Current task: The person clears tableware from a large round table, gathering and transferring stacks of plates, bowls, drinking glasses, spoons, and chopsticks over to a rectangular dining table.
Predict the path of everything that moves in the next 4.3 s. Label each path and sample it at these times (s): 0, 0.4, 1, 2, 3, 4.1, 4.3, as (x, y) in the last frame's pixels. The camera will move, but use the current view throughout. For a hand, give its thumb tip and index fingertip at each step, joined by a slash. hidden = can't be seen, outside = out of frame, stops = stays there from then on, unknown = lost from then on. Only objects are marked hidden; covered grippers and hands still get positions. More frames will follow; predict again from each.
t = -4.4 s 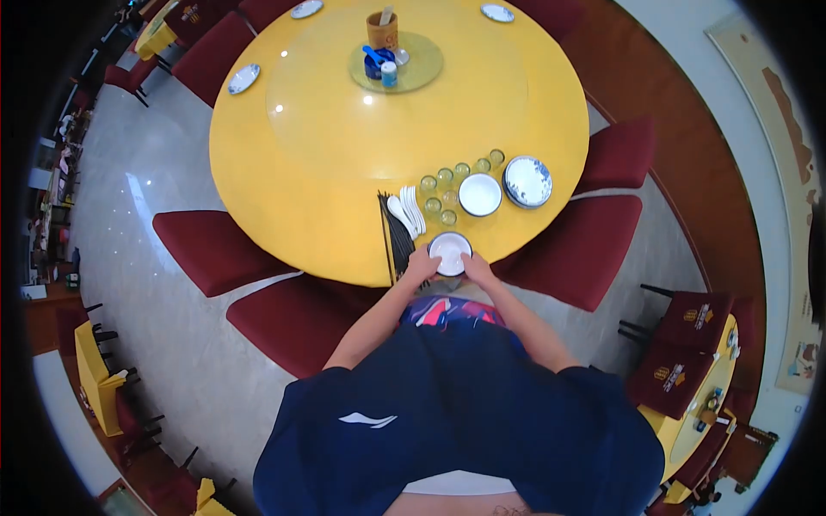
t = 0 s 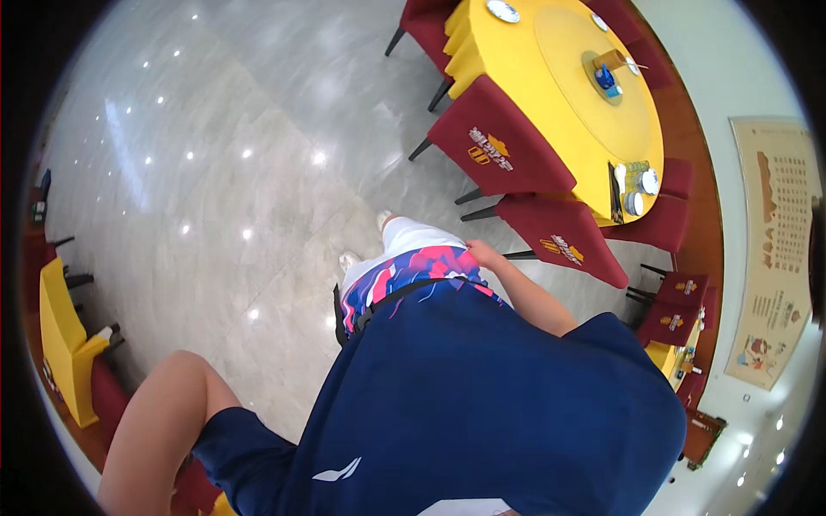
blue-and-white floral plate: (503, 12) (503, 12) (503, 12) (502, 8) outside outside outside

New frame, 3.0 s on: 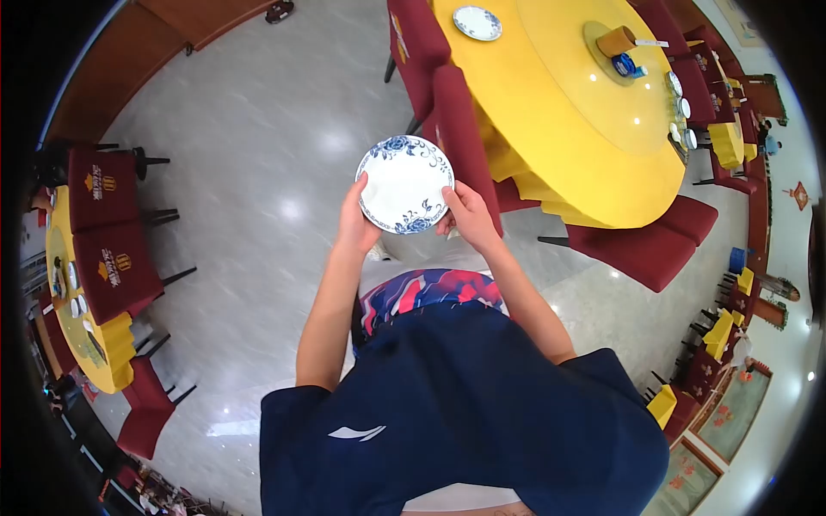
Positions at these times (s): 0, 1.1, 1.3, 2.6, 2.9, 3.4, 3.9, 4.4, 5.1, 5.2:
blue-and-white floral plate: (405, 184) (345, 49) (361, 12) outside hidden hidden hidden hidden hidden hidden
blue-and-white floral plate: (478, 23) (478, 23) (490, 33) outside outside outside outside outside outside hidden
blue-and-white floral plate: outside outside outside outside outside outside (540, 10) outside outside outside
left hand: (372, 173)/(396, 165) (312, 31)/(332, 32) outside outside outside outside outside outside outside outside
right hand: (455, 187)/(446, 195) (503, 34)/(496, 45) (502, 45)/(491, 52) outside outside outside (538, 23)/(531, 25) outside outside outside

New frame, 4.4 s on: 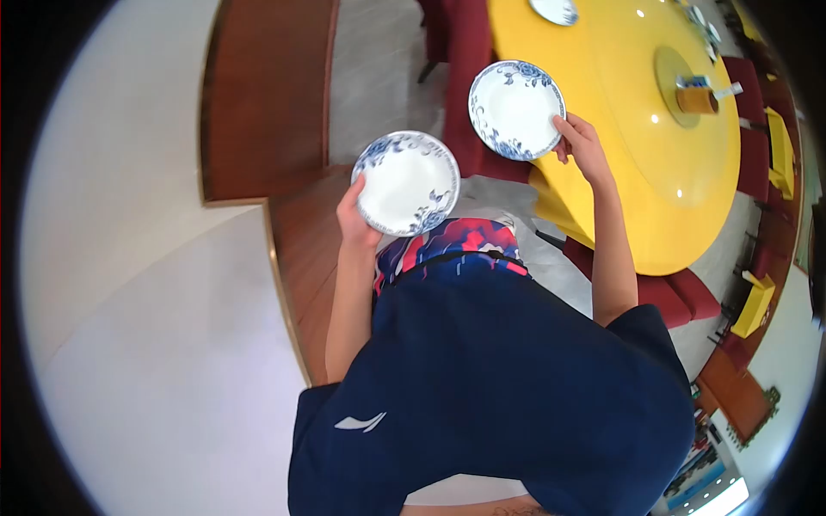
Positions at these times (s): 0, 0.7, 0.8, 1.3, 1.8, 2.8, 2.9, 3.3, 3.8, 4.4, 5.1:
blue-and-white floral plate: (405, 183) (368, 167) hidden hidden hidden hidden hidden hidden hidden hidden hidden
blue-and-white floral plate: (516, 110) (353, 146) (358, 149) (382, 36) (364, 170) hidden hidden hidden hidden hidden hidden
blue-and-white floral plate: (554, 9) (554, 9) (554, 9) (554, 9) (560, 86) (397, 162) (392, 153) (405, 142) (408, 151) (419, 151) outside
left hand: (359, 175)/(383, 160) (301, 164)/(328, 140) (302, 164)/(327, 143) (326, 49)/(353, 43) (332, 161)/(354, 142) (329, 160)/(355, 139) (326, 150)/(356, 129) (360, 119)/(395, 113) (378, 125)/(417, 131) (398, 114)/(441, 130) unknown
right hand: (556, 115)/(551, 129) (402, 111)/(413, 126) (396, 108)/(409, 125) outside/(458, 10) (564, 101)/(552, 106) (441, 187)/(441, 197) (438, 187)/(440, 192) (448, 180)/(450, 179) (442, 199)/(460, 188) (455, 214)/(474, 192) outside

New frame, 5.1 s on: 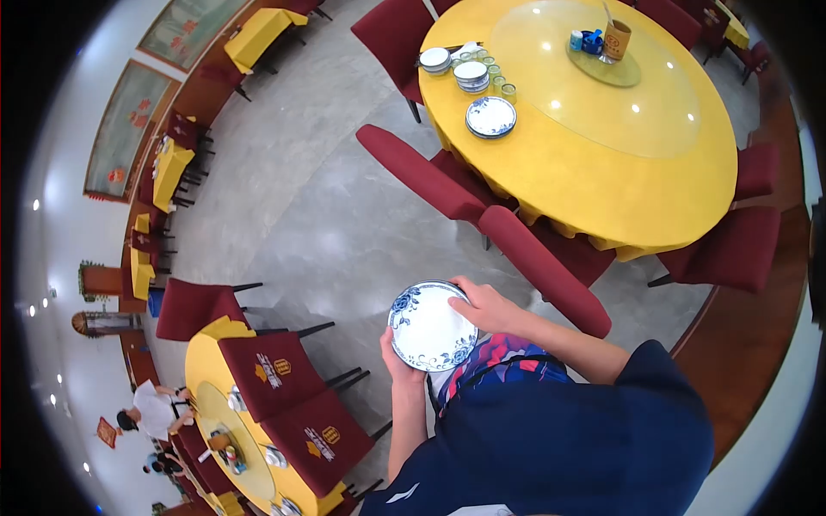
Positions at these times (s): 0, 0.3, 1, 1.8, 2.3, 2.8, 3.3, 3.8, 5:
blue-and-white floral plate: (432, 326) (404, 273) (336, 152) (336, 86) (293, 100) (340, 121) (375, 133) (310, 83) (294, 43)
left hand: (389, 327)/(408, 309) (372, 270)/(393, 261) (327, 148)/(348, 148) (324, 94)/(341, 95) (286, 108)/(298, 104) (330, 127)/(327, 126) (366, 134)/(363, 131) (303, 87)/(304, 86) (288, 47)/(291, 47)
right hand: (454, 300)/(451, 284) (426, 253)/(433, 243) (361, 146)/(375, 144) (356, 75)/(359, 74) (305, 86)/(308, 84) (346, 110)/(343, 109) (380, 121)/(377, 119) (316, 74)/(316, 73) (299, 37)/(299, 37)

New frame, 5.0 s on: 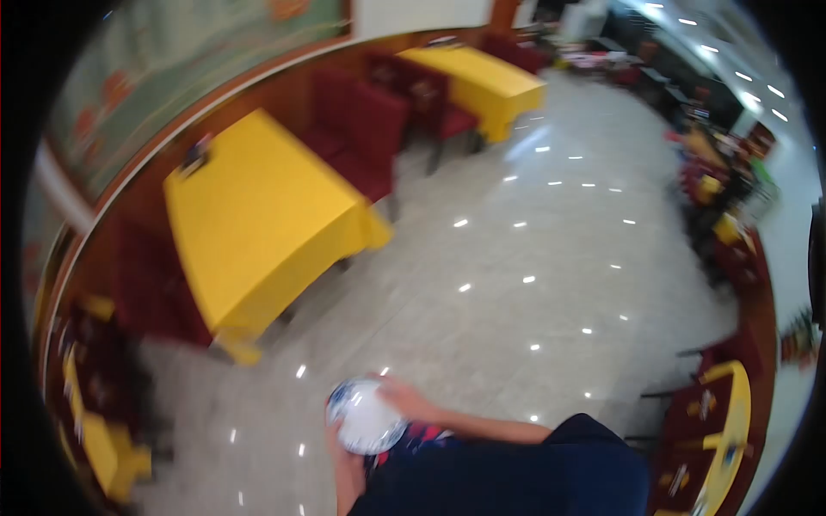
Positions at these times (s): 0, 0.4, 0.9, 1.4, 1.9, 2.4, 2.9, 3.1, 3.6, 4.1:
blue-and-white floral plate: (366, 415) (283, 319) (265, 258) (266, 246) (266, 246) (262, 244) (262, 244) hidden hidden hidden
left hand: (341, 421)/(335, 397) (265, 327)/(272, 316) (248, 261)/(252, 257) (254, 247)/(251, 247) (255, 248)/(253, 247) (267, 304)/(265, 297) (379, 387)/(373, 389) (445, 412)/(436, 417) (570, 469)/(561, 471) (645, 496)/(641, 497)
right hand: (380, 390)/(371, 374) (297, 299)/(294, 289) (275, 242)/(277, 239) (274, 233)/(276, 232) (272, 233)/(276, 230) (357, 300)/(367, 303) (444, 495)/(437, 490) outside/(450, 513) (544, 514)/(533, 513) outside

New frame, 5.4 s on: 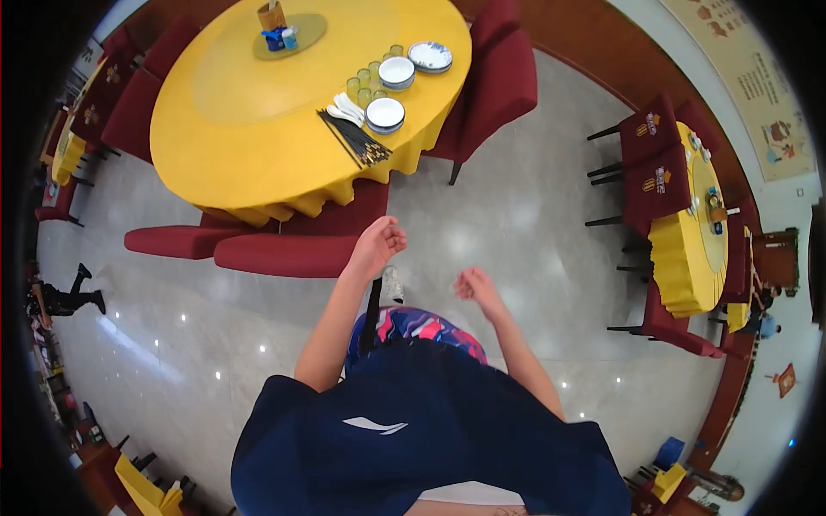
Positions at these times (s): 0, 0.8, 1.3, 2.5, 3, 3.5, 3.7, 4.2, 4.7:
stack of white blue-rimmed bowls: (396, 72) (396, 72) (396, 80) (417, 51) (403, 214) (440, 434) (445, 495) outside outside
left hand: (384, 220)/(392, 223) (375, 145)/(379, 143) (390, 106)/(395, 108) (402, 43)/(392, 51) (388, 247)/(373, 234) (456, 458)/(437, 455) (458, 504)/(445, 503) outside outside
right hand: (467, 271)/(460, 277) (407, 69)/(411, 74) (398, 77)/(399, 77) (416, 49)/(406, 46) (391, 198)/(366, 203) (428, 439)/(416, 447) (434, 497)/(425, 498) outside outside

